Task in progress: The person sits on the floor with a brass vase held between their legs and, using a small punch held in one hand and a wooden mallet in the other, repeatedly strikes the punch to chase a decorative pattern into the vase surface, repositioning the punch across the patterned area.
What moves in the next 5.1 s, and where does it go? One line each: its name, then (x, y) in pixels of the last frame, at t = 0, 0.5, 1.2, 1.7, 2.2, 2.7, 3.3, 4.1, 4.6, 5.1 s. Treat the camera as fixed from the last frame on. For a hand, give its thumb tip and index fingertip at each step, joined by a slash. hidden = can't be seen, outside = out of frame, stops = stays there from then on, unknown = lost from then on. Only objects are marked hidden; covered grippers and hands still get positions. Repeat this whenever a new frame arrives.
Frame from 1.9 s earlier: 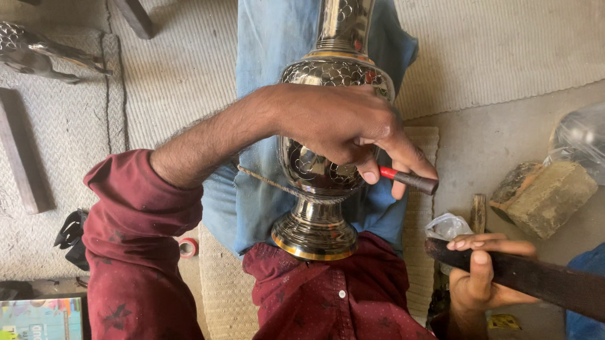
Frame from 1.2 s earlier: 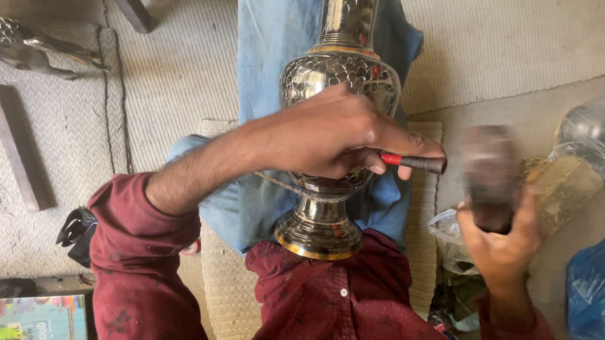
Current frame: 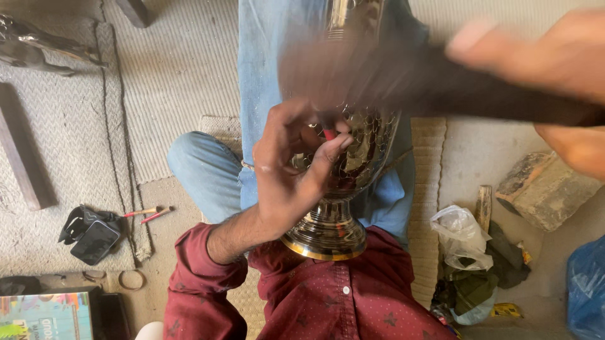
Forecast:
small metal punch with red band: (328, 129) (318, 129) (396, 136) (410, 166) (405, 176) (372, 134) (326, 135) (311, 149) (373, 129) (404, 160)
dark flat wooden mallet: (440, 83) (435, 91) (562, 196) (508, 184) (520, 190) (560, 99) (541, 59) (411, 98) outside (522, 153)
left hand: (344, 139)/(315, 101) (339, 137)/(304, 100) (384, 160)/(422, 106) (386, 176)/(446, 152) (377, 185)/(444, 168) (357, 149)/(382, 106) (339, 147)/(328, 107) (331, 153)/(294, 127) (367, 154)/(371, 107) (368, 168)/(424, 140)
right hand: (531, 103)/(519, 86) (538, 106)/(480, 64) (499, 185)/(562, 150) (469, 195)/(508, 185) (475, 197)/(529, 192) (516, 166)/(530, 150) (540, 143)/(513, 72) (508, 123)/(443, 90) (564, 130)/(567, 123) (504, 194)/(534, 157)

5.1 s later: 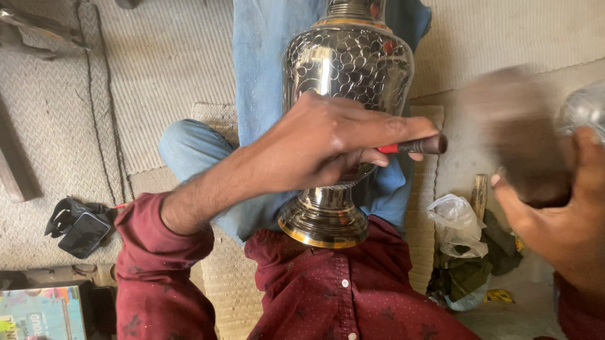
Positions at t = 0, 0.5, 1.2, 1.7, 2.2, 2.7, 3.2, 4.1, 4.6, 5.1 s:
small metal punch with red band: (406, 146) (411, 164) (334, 127) (309, 145) (338, 123) (371, 124) (401, 151) (413, 188) (374, 151) (321, 143)
dark flat wooden mallet: (522, 140) (558, 172) (566, 51) (407, 92) (444, 64) (511, 85) (505, 140) (553, 216) (486, 127) (435, 87)
left hand: (369, 155)/(428, 124) (385, 175)/(441, 145) (342, 136)/(338, 98) (326, 148)/(290, 127) (343, 136)/(321, 111) (359, 145)/(362, 112) (379, 165)/(421, 131) (360, 171)/(441, 174) (358, 155)/(383, 130) (329, 150)/(319, 129)
right hand: (502, 182)/(534, 144) (488, 181)/(556, 156) (530, 140)/(518, 110) (493, 146)/(461, 132) (515, 136)/(486, 119) (517, 146)/(511, 123) (503, 182)/(520, 173) (493, 191)/(509, 193) (534, 164)/(545, 130) (529, 162)/(497, 115)

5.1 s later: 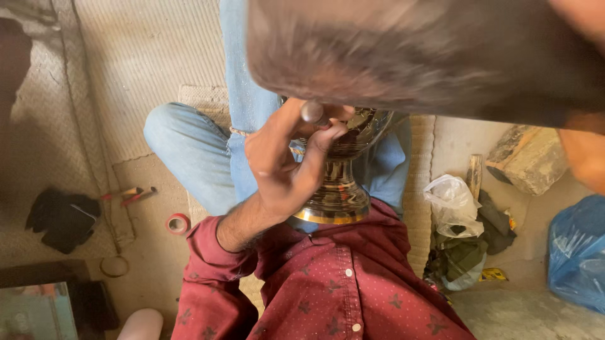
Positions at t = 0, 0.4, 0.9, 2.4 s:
small metal punch with red band: (319, 118) hidden hidden (417, 175)
dark flat wooden mallet: (435, 59) (391, 121) (462, 94) (550, 230)
left hand: (327, 126)/(316, 102) (316, 153)/(264, 130) (343, 130)/(322, 96) (392, 172)/(456, 173)
right hand: (531, 132)/(499, 84) (528, 136)/(473, 108) (552, 131)/(525, 123) (472, 175)/(512, 178)

